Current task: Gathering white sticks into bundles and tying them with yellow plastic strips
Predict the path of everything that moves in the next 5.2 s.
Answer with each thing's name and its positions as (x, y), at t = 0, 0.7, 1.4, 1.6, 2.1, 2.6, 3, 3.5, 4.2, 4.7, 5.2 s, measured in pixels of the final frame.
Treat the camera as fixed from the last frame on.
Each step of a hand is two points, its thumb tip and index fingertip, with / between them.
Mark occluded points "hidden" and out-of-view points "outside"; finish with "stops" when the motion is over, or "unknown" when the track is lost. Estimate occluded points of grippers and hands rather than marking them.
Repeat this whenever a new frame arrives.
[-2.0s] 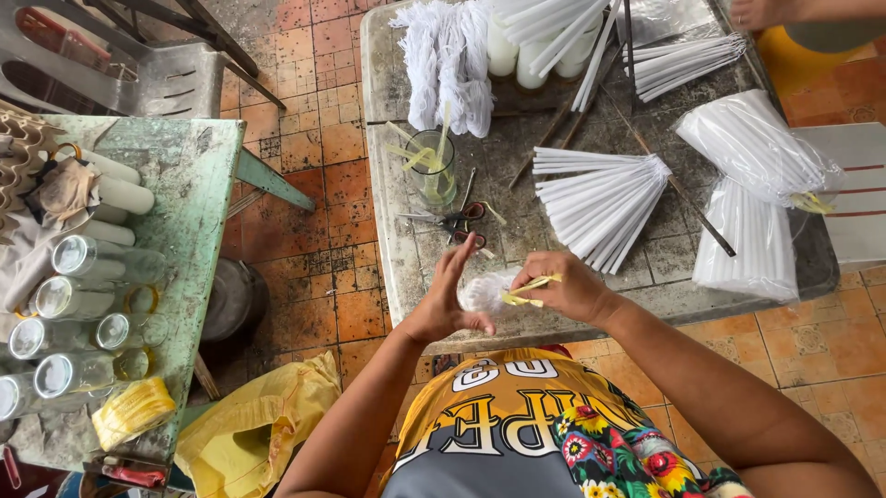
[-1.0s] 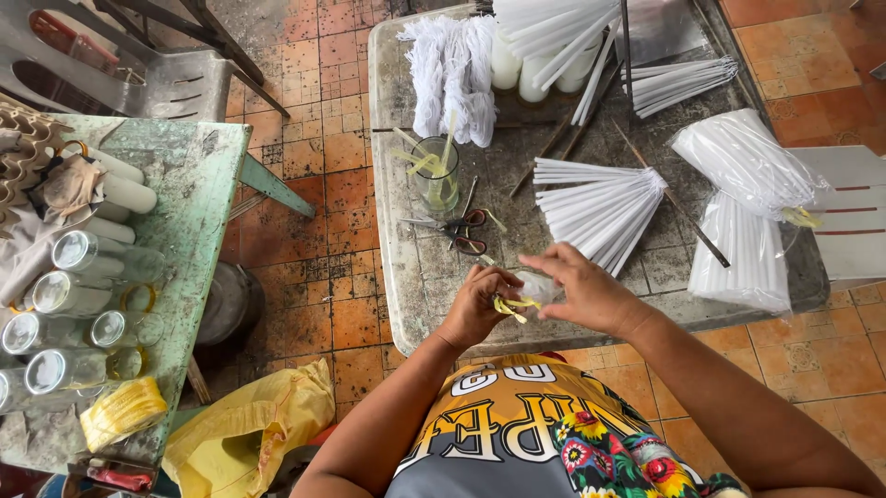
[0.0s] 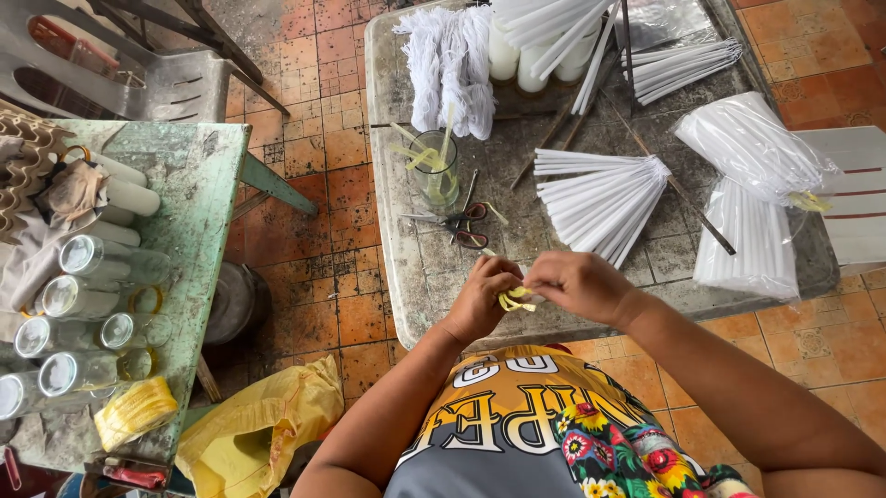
plastic-wrapped bundle of white sticks with yellow tie: (521, 288) (530, 289) (542, 292) (550, 296) (514, 287) (519, 285) (515, 276) (515, 262) (525, 272) (521, 267) (497, 263)
yellow plastic strip: (496, 213) (496, 213) (496, 213) (496, 213) (496, 213) (496, 213) (499, 214) (541, 198) (529, 229) (515, 227) (508, 234)
left hand: (529, 297)/(524, 287) (532, 296)/(532, 292) (564, 293)/(542, 282) (563, 285)/(546, 283) (522, 309)/(494, 249) (483, 289)/(472, 277) (486, 221)/(494, 203) (542, 212)/(543, 210) (514, 252)/(512, 246) (496, 265)/(498, 244) (388, 241)/(391, 247)
right hand: (532, 292)/(529, 278) (535, 319)/(533, 229) (503, 296)/(485, 277) (495, 295)/(485, 283) (515, 275)/(504, 282) (529, 273)/(538, 284) (531, 273)/(537, 286) (533, 254)/(532, 254) (540, 238)/(536, 259) (533, 246)/(530, 267) (498, 264)/(508, 272)

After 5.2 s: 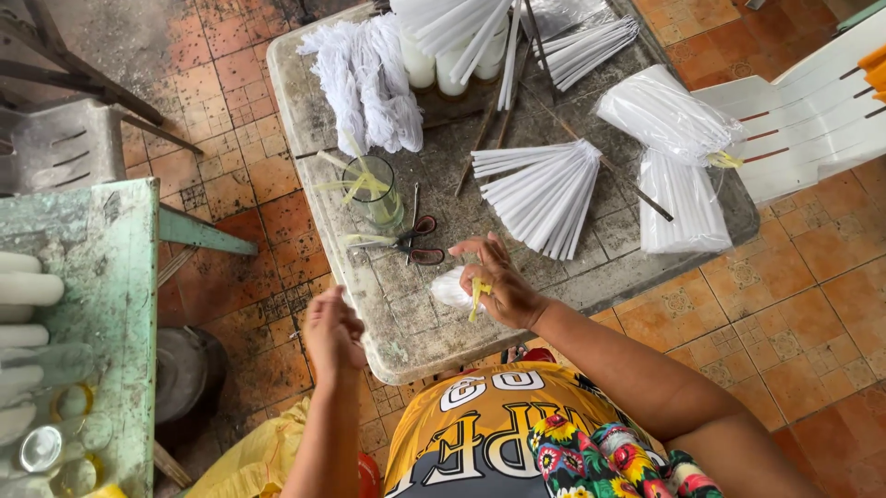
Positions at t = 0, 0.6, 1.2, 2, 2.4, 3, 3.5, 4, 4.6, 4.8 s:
plastic-wrapped bundle of white sticks with yellow tie: (460, 288) (453, 295) (448, 297) (458, 301) (466, 302) (447, 312) (452, 310) (473, 324) (490, 319) (489, 324)
yellow plastic strip: (462, 253) (455, 262) (449, 270) (441, 280) (435, 282) (435, 310) (357, 325) (477, 258) (510, 255) (477, 255)
left hand: (341, 289)/(346, 294) (463, 265)/(463, 257) (452, 269)/(451, 266) (435, 278)/(435, 279) (430, 285)/(434, 286) (435, 310)/(439, 325) (356, 324)/(371, 326) (470, 313)/(473, 276) (505, 306)/(494, 299) (507, 325)/(492, 307)
right hand: (461, 288)/(472, 295) (468, 288)/(467, 276) (462, 285)/(468, 276) (455, 307)/(467, 284) (450, 294)/(467, 282) (445, 318)/(462, 306) (442, 317)/(469, 301) (445, 351)/(467, 319) (484, 296)/(467, 284) (465, 302)/(455, 293)

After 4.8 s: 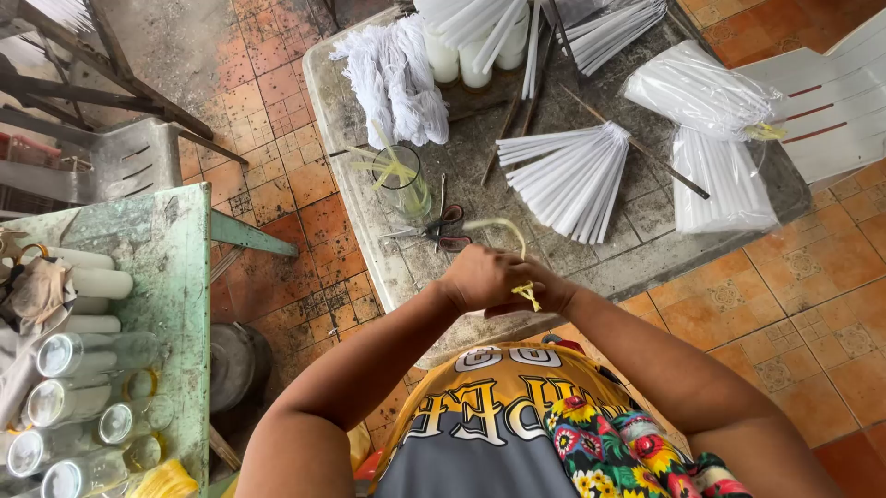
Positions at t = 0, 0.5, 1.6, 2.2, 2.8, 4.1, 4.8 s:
plastic-wrapped bundle of white sticks with yellow tie: (515, 293) (476, 294) (449, 291) (450, 296) (467, 294) (476, 287) (470, 295)
yellow plastic strip: (501, 225) (499, 202) (447, 270) (438, 275) (480, 267) (489, 226) (432, 260)
left hand: (534, 297)/(519, 280) (497, 259)/(498, 231) (447, 264)/(449, 255) (441, 280)/(440, 281) (485, 319)/(482, 322) (480, 229)/(488, 232) (425, 253)/(429, 278)
right hand: (490, 268)/(480, 260) (460, 287)/(462, 290) (454, 288)/(461, 277) (451, 293)/(460, 281) (436, 279)/(448, 266) (435, 289)/(448, 277) (429, 291)/(444, 275)

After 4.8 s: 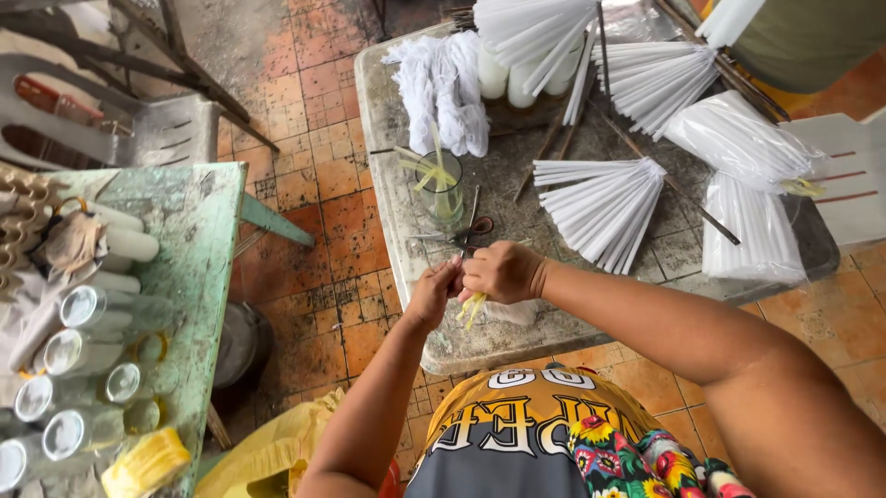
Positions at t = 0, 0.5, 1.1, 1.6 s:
plastic-wrapped bundle of white sticks with yellow tie: (501, 304) (493, 308) (482, 311) (467, 303)
yellow plastic strip: (468, 266) (458, 284) (457, 290) (514, 292)
left hand: (461, 258)/(462, 283) (456, 284)/(462, 310) (441, 283)/(452, 307) (552, 312)/(545, 317)

